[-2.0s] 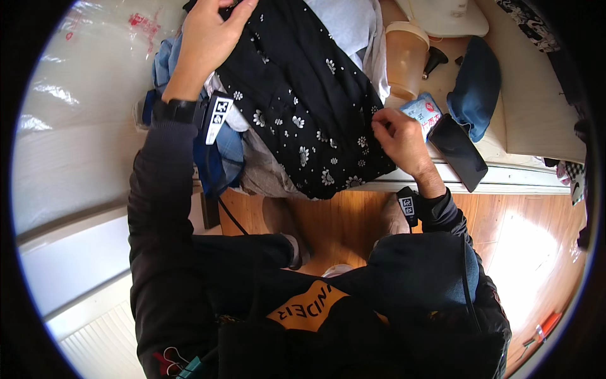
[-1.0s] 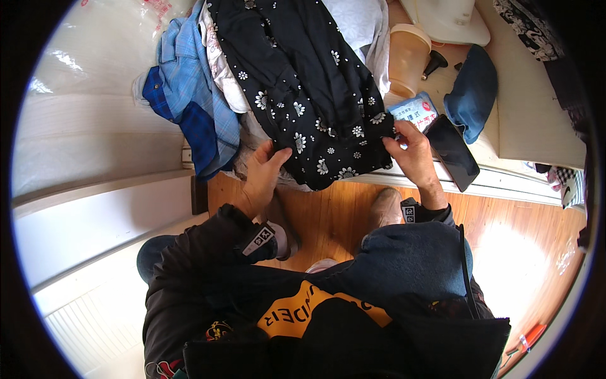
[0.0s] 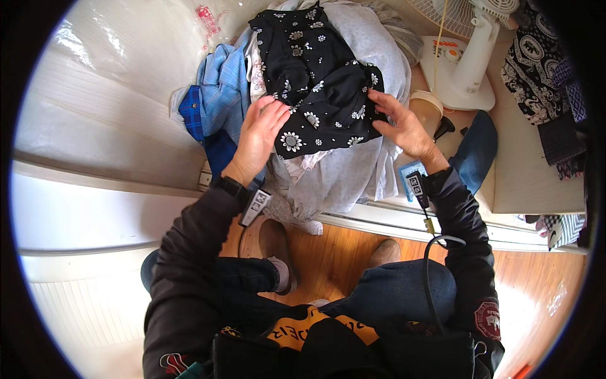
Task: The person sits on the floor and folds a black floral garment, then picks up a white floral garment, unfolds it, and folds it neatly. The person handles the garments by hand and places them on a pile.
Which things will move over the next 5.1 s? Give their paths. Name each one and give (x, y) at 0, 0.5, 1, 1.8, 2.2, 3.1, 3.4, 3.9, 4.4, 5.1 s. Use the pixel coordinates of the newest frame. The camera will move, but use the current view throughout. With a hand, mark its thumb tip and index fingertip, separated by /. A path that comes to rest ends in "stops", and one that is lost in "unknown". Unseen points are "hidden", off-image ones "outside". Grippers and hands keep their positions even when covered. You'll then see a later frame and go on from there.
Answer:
black floral garment: (314, 83) (313, 72) (315, 111) (330, 116) (330, 108) (331, 85) (341, 76) (340, 73) (390, 107) (510, 249)
left hand: (274, 105)/(279, 97) (307, 142)/(320, 102) (283, 148)/(286, 139) (297, 109)/(302, 101) (315, 180)/(346, 158) (315, 121)/(327, 117) (312, 80)/(310, 35) (325, 67)/(311, 46) (377, 149)/(399, 143) (371, 189)/(416, 186)
right hand: (375, 127)/(371, 94) (374, 126)/(357, 107) (386, 141)/(375, 134) (380, 137)/(381, 131) (370, 106)/(381, 111) (346, 137)/(339, 109) (362, 67)/(362, 55) (371, 62)/(368, 54) (432, 104)/(391, 101) (508, 274)/(517, 251)

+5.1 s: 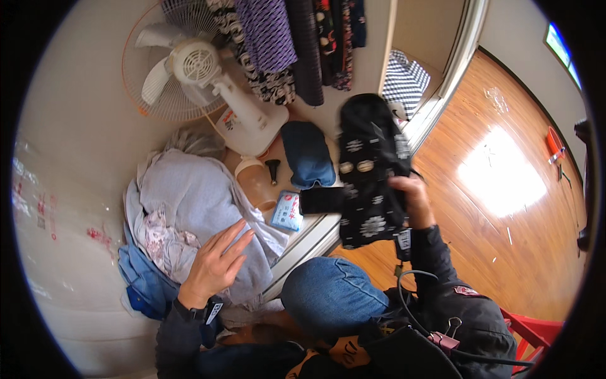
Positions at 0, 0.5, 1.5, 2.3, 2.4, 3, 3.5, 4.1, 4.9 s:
black floral garment: (371, 171) (407, 59) hidden hidden hidden hidden hidden hidden hidden
white floral garment: (169, 242) (169, 242) (175, 252) (162, 267) (151, 267) (133, 271) (117, 228) (108, 226) (141, 229)
left hand: (243, 257)/(253, 233) (227, 252)/(236, 231) (214, 268)/(214, 251) (126, 283)/(126, 281) (103, 278)/(104, 277) (72, 287)/(67, 284) (60, 271)/(57, 265) (34, 255)/(29, 239) (42, 249)/(44, 236)
right hand: (391, 181)/(381, 162) (417, 46)/(410, 43) (432, 30)/(429, 25) (142, 195)/(140, 188) (178, 210)/(169, 206) (183, 281)/(181, 278) (133, 82)/(133, 79) outside outside

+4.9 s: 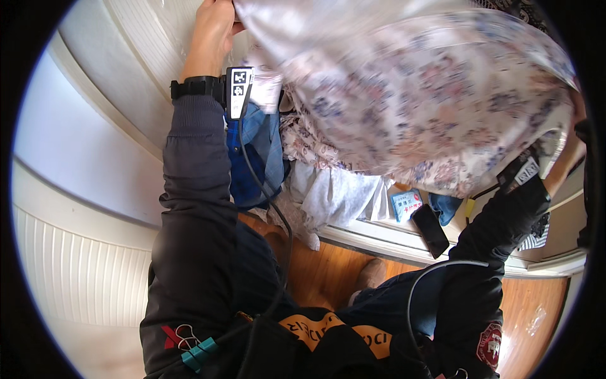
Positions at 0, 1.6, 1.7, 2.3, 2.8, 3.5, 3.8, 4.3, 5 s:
white floral garment: (407, 99) (360, 114) (350, 150) (346, 151) (351, 149) (346, 154) (343, 155) (348, 149) (345, 150)
left hand: outside (283, 29)/(293, 15) (273, 50)/(281, 30) (285, 119)/(279, 117) (324, 109)/(323, 111) (349, 128)/(350, 125) (351, 132)/(353, 130) (351, 125)/(354, 124) (349, 139)/(351, 140)

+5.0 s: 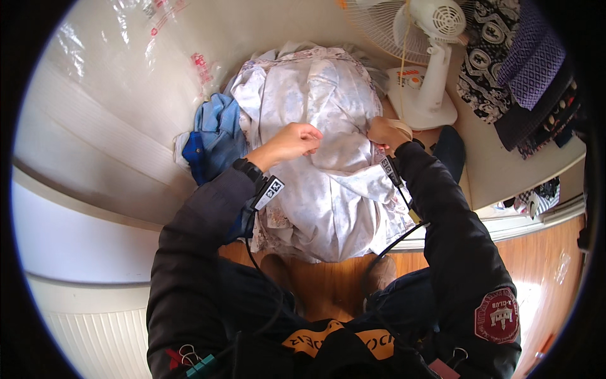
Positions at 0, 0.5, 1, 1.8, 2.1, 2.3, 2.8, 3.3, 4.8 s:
white floral garment: (320, 153) (318, 152) (299, 153) (301, 153) (288, 158) (282, 179) (282, 150) (193, 116) (317, 159)
left hand: (319, 143)/(322, 142) (254, 131)/(245, 133) (179, 111)/(185, 111) (216, 111)/(203, 111) (273, 84)/(287, 95) (287, 100)/(296, 99) (242, 83)/(279, 53) (67, 81)/(69, 66) (223, 103)/(224, 102)
right hand: (370, 133)/(375, 139) (393, 119)/(396, 128) (398, 124)/(407, 130) (403, 113)/(408, 120) (333, 101)/(348, 106) (283, 192)/(289, 186) (292, 115)/(287, 65) (333, 33)/(331, 24) (382, 52)/(377, 41)

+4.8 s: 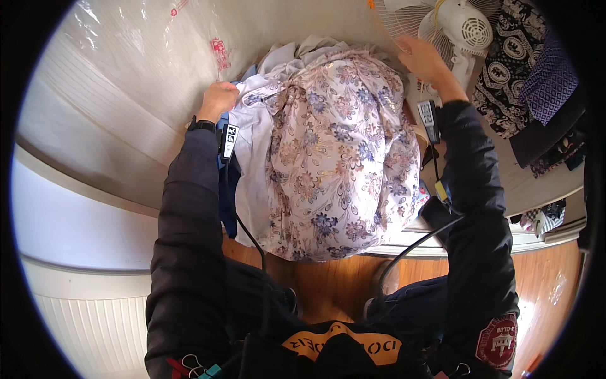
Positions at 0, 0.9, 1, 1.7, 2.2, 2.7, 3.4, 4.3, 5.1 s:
left hand: (236, 93)/(237, 91) (248, 83)/(249, 82) (232, 65)/(240, 63) (267, 99)/(270, 97) (284, 184)/(267, 180) (286, 185)/(269, 180) (274, 179)/(269, 178) (269, 183)/(268, 182) (273, 191)/(284, 182)
right hand: (402, 54)/(398, 42) (408, 98)/(412, 91) (404, 95)/(409, 88) (400, 115)/(403, 108) (399, 117)/(395, 106) (413, 112)/(409, 107) (402, 113)/(405, 116) (389, 132)/(394, 133) (393, 122)/(378, 118)

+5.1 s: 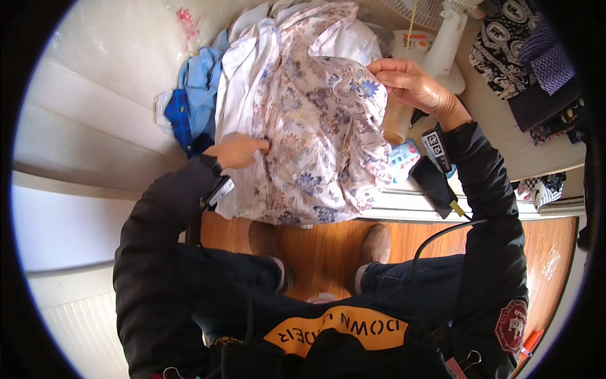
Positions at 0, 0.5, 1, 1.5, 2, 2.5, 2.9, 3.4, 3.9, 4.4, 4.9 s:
white floral garment: (303, 118) (297, 129) (296, 129) (297, 128) (301, 130) (304, 128) (300, 125) (301, 117) stops
left hand: (253, 161)/(265, 151) (256, 152)/(266, 146) (265, 152)/(253, 138) (255, 151)/(250, 140) (241, 98)/(247, 103) (246, 118)/(257, 115) (246, 122)/(259, 108) (279, 138)/(280, 143) (283, 141)/(292, 132) (295, 156)/(318, 144) (298, 164)/(319, 153)
right hand: (379, 79)/(362, 75) (354, 122)/(351, 115) (347, 182)/(336, 171) (356, 166)/(348, 165) (337, 163)/(340, 155) (354, 119)/(345, 119) (351, 115)/(342, 114) (312, 157)/(302, 153) (297, 178)/(289, 172) (322, 122)/(314, 129) (330, 119)/(330, 128)

